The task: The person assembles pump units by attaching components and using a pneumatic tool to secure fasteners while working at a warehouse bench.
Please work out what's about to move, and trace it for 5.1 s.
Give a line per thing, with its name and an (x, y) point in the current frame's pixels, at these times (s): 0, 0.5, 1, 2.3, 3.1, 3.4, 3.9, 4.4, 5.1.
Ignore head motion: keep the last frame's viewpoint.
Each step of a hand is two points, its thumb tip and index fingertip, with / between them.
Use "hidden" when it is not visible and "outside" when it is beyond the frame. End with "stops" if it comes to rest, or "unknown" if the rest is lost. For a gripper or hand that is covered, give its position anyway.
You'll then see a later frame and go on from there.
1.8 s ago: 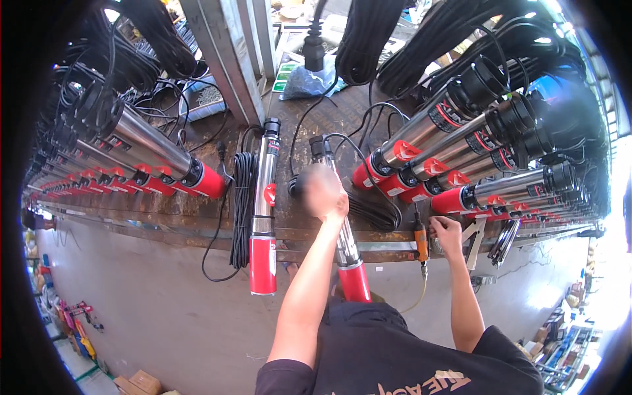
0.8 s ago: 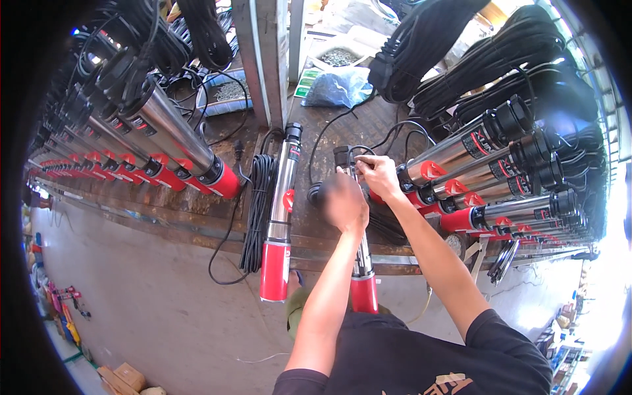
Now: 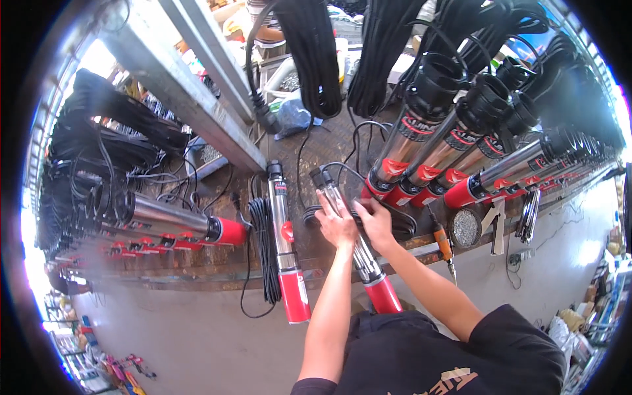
steel pump with red base: (354, 240) (355, 245) (352, 234) (352, 239) (352, 240) (355, 237) (354, 237) (357, 236) (367, 233)
orange pneumatic screwdriver: (442, 242) (442, 237) (438, 238) (342, 169) (342, 169) (340, 174) (339, 172) (338, 170) (343, 165)
left hand: (341, 200)/(318, 193) (335, 201)/(313, 192) (337, 202)/(317, 194) (346, 199)/(324, 189) (346, 200)/(322, 189) (351, 196)/(330, 185) (352, 195)/(331, 185) (354, 195)/(324, 191) (360, 197)/(331, 192)
right hand: (361, 205)/(363, 204) (443, 227)/(435, 229) (397, 234)/(406, 220) (338, 165)/(339, 155) (336, 162)/(337, 150) (336, 170)/(334, 161) (336, 168)/(335, 159) stops

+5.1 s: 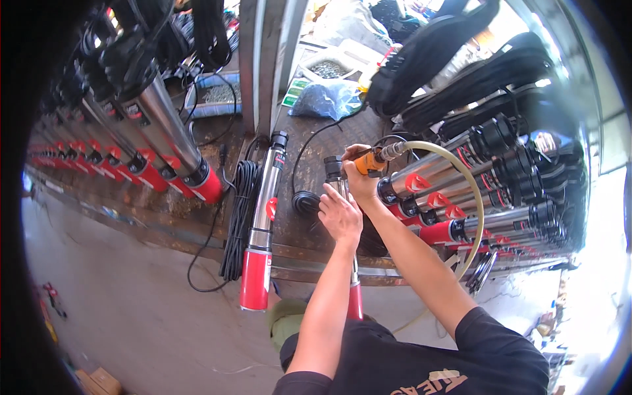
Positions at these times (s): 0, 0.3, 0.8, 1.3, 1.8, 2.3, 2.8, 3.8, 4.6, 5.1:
steel pump with red base: (347, 237) (337, 238) (331, 254) stops
orange pneumatic screwdriver: (368, 162) (427, 294) (422, 352) (411, 339) (413, 336) (412, 332) (416, 334) (414, 330) stops
left hand: (346, 201)/(321, 186) (357, 218)/(344, 201) (375, 229)/(375, 216) (366, 220)/(361, 217) (370, 219)/(366, 218) (370, 219)/(365, 219) (373, 229)/(367, 228) (363, 218)/(364, 206) (363, 227)/(365, 215) (358, 223)/(370, 208)
right hand: (344, 161)/(349, 152) (412, 279)/(419, 276) (420, 336)/(424, 335) (408, 326)/(414, 325) (410, 325)/(415, 323) (409, 320)/(414, 319) (414, 322)/(418, 321) (409, 319)/(413, 317) stops

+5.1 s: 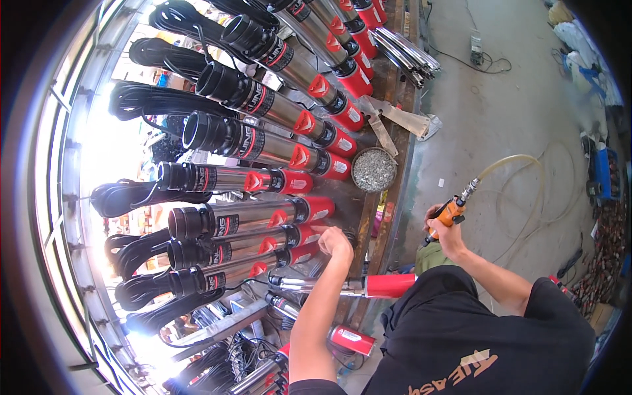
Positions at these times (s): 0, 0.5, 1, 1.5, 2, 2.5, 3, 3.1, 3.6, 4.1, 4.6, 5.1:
orange pneumatic screwdriver: (449, 214) (454, 212) (451, 213) (453, 210) (453, 208) (448, 209) (446, 207) (446, 204) (453, 205) (457, 203) stops
left hand: (329, 240)/(317, 225) (321, 240)/(312, 221) (321, 236)/(315, 237) (323, 242)/(319, 244) (323, 234)/(299, 221) (337, 232)/(301, 224) (335, 223)/(321, 220) (322, 219)/(319, 214) (312, 213)/(315, 211) stops
right hand: (430, 223)/(432, 213) (435, 217)/(437, 210) (436, 216)/(436, 211) (437, 216)/(437, 211) (439, 212)/(438, 209) (435, 214)/(434, 209) (430, 213)/(431, 210) (431, 212)/(430, 208) (439, 211)/(438, 208) (444, 208)/(443, 205) (442, 205)/(442, 204) (446, 203)/(447, 203)

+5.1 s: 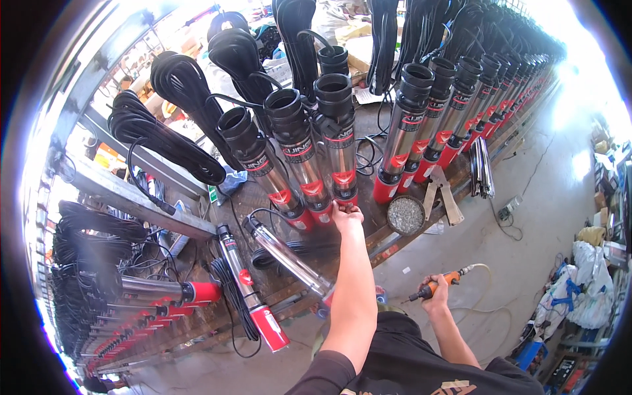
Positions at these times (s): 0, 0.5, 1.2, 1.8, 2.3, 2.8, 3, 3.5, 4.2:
steel pump with red base: (303, 274) (303, 274) (303, 274) (303, 274) (303, 274) (303, 274) (303, 274) (303, 274) (303, 259)
orange pneumatic screwdriver: (442, 282) (441, 282) (449, 279) (456, 275) (412, 268) (371, 279) (356, 287) (339, 279) (335, 261)
small silver screw: hidden hidden hidden hidden (351, 275) (333, 291) (325, 296) (321, 286) hidden
left hand: (331, 200)/(337, 206) (363, 215)/(362, 216) (408, 210)/(407, 212) (403, 216)/(406, 210) (337, 271)/(345, 272) (320, 290)/(327, 290) (323, 289)/(329, 292) (322, 283)/(324, 282) (333, 276)/(331, 290)
right hand: (433, 276)/(433, 277) (432, 275)/(431, 277) (440, 273)/(440, 272) (441, 272)/(444, 265) (388, 269)/(391, 251) (350, 283)/(349, 268) (336, 292)/(336, 279) (322, 282)/(320, 276) (321, 265)/(318, 257)

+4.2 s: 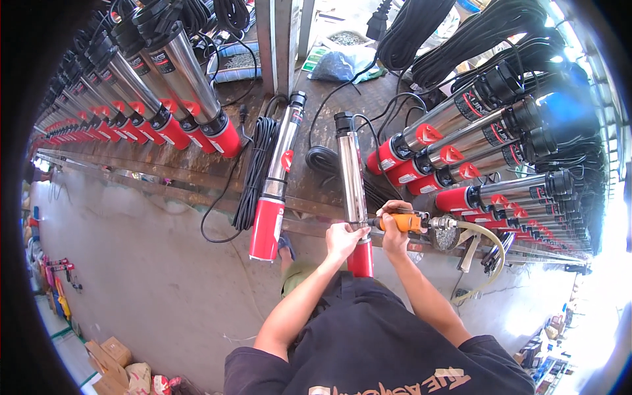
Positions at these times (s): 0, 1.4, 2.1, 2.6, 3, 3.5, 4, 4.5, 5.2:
steel pump with red base: (354, 193) (353, 194) (346, 198) stops
orange pneumatic screwdriver: (403, 222) (414, 231) (442, 257) (444, 255) (422, 244) (416, 230) (411, 229) (417, 229) (446, 246)
left hand: (367, 229)/(351, 238) (361, 224)/(352, 229) (351, 232)/(352, 238) (358, 230)/(362, 235) (350, 227)/(354, 230) (351, 228)/(348, 239) (350, 228)/(346, 240) (348, 225)/(344, 237) (353, 221)/(347, 231)
right hand: (385, 215)/(391, 206) (377, 210)/(382, 207) (403, 241)/(409, 231) (408, 242)/(416, 233) (388, 234)/(396, 226) (383, 220)/(391, 213) (379, 221)/(388, 217) (375, 215)/(382, 212) (397, 213)/(403, 210)

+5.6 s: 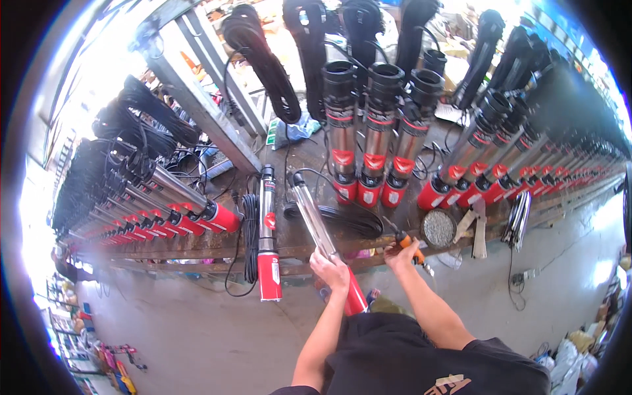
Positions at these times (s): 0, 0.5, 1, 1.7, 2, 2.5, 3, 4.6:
steel pump with red base: (324, 243) (326, 238) (306, 224) (303, 219) (304, 225) (298, 220) (280, 228) (296, 223)
orange pneumatic screwdriver: (410, 248) (405, 236) stops
coiled black power cable: (336, 216) (339, 216) (332, 188) (276, 197) (226, 180) (290, 177) (274, 197) (281, 218)
left hand: (335, 253)/(317, 249) (342, 259)/(313, 250) (322, 243)/(294, 234) (316, 236)/(293, 228) (310, 225)/(293, 223) (308, 228)/(297, 216) (286, 224)/(289, 219) (263, 285)/(276, 278)
right hand: (415, 236)/(400, 237) (359, 233)/(352, 207) (323, 191)/(329, 197) (281, 195)/(280, 208) (259, 193)/(244, 191) (297, 207)/(294, 186) (276, 203)/(270, 205) (301, 236)/(314, 235)

